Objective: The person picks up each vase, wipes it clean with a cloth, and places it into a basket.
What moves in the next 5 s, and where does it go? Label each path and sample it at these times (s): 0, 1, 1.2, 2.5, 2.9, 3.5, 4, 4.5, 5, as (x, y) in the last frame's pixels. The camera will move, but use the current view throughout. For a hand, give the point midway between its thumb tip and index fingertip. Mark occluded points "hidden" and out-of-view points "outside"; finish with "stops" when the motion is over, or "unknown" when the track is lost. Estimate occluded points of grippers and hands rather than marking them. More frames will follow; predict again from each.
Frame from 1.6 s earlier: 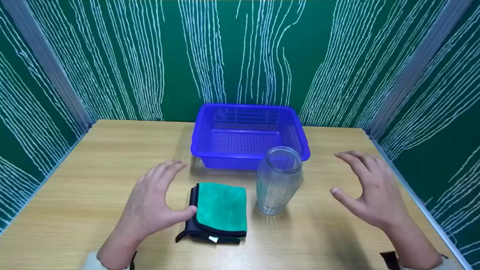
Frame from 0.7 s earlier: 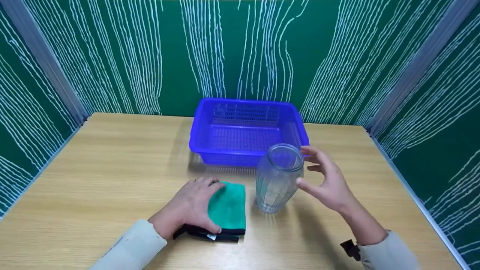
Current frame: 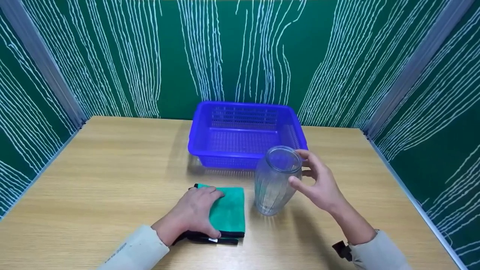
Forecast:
green cloth with black trim: (220, 213) (220, 207) (221, 193) (259, 175) (259, 176) (259, 177) (256, 182) (255, 189) (252, 196)
left hand: (232, 213) (230, 202) (232, 190) (275, 157) (279, 159) (278, 167) (273, 173) (272, 177) (271, 187)

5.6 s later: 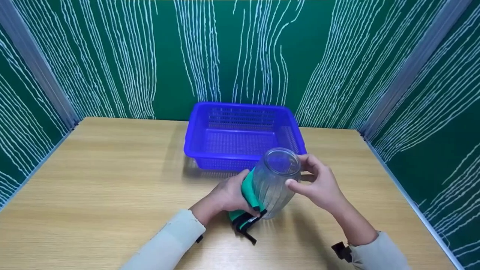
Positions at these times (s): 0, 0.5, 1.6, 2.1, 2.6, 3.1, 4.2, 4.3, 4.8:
green cloth with black trim: (248, 202) (248, 200) (257, 178) (257, 177) (257, 180) (257, 184) (250, 201) (250, 201) (249, 205)
left hand: (267, 196) (266, 190) (274, 161) (275, 159) (280, 163) (277, 171) (271, 192) (271, 192) (269, 196)

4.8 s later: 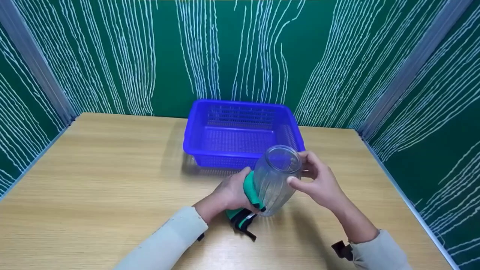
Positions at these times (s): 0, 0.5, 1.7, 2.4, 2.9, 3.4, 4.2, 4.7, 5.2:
green cloth with black trim: (247, 202) (249, 204) (256, 183) (260, 178) (259, 181) (257, 186) (253, 197) (251, 202) (250, 205)
left hand: (268, 194) (266, 197) (274, 164) (282, 160) (282, 163) (277, 173) (273, 187) (272, 192) (270, 195)

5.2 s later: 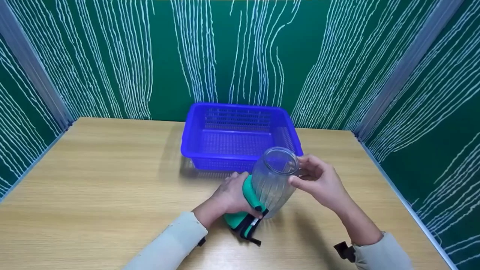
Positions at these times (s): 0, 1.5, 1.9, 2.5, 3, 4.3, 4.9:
green cloth with black trim: (248, 207) (249, 195) (252, 190) (255, 184) (255, 187) (249, 206) (248, 209)
left hand: (268, 197) (264, 177) (267, 170) (272, 161) (272, 169) (266, 194) (265, 197)

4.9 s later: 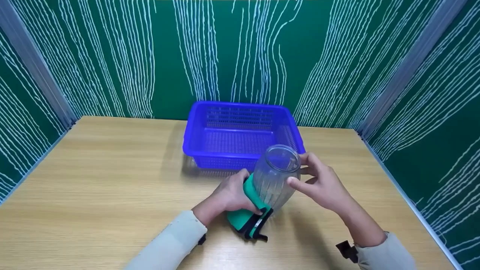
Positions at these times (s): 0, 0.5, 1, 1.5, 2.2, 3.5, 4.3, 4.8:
green cloth with black trim: (250, 208) (249, 209) (251, 197) (254, 186) (259, 183) (255, 189) (250, 201) (247, 206)
left hand: (267, 196) (267, 194) (268, 182) (271, 167) (278, 161) (272, 173) (269, 186) (268, 191)

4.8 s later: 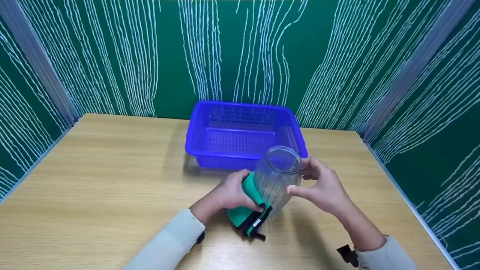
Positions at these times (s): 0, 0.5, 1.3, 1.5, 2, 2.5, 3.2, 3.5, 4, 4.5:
green cloth with black trim: (248, 206) (246, 210) (246, 210) (246, 207) (251, 191) (255, 182) (255, 184) (254, 188) (251, 195) (247, 203)
left hand: (270, 192) (268, 197) (266, 196) (267, 190) (269, 172) (275, 159) (276, 164) (273, 170) (270, 180) (268, 190)

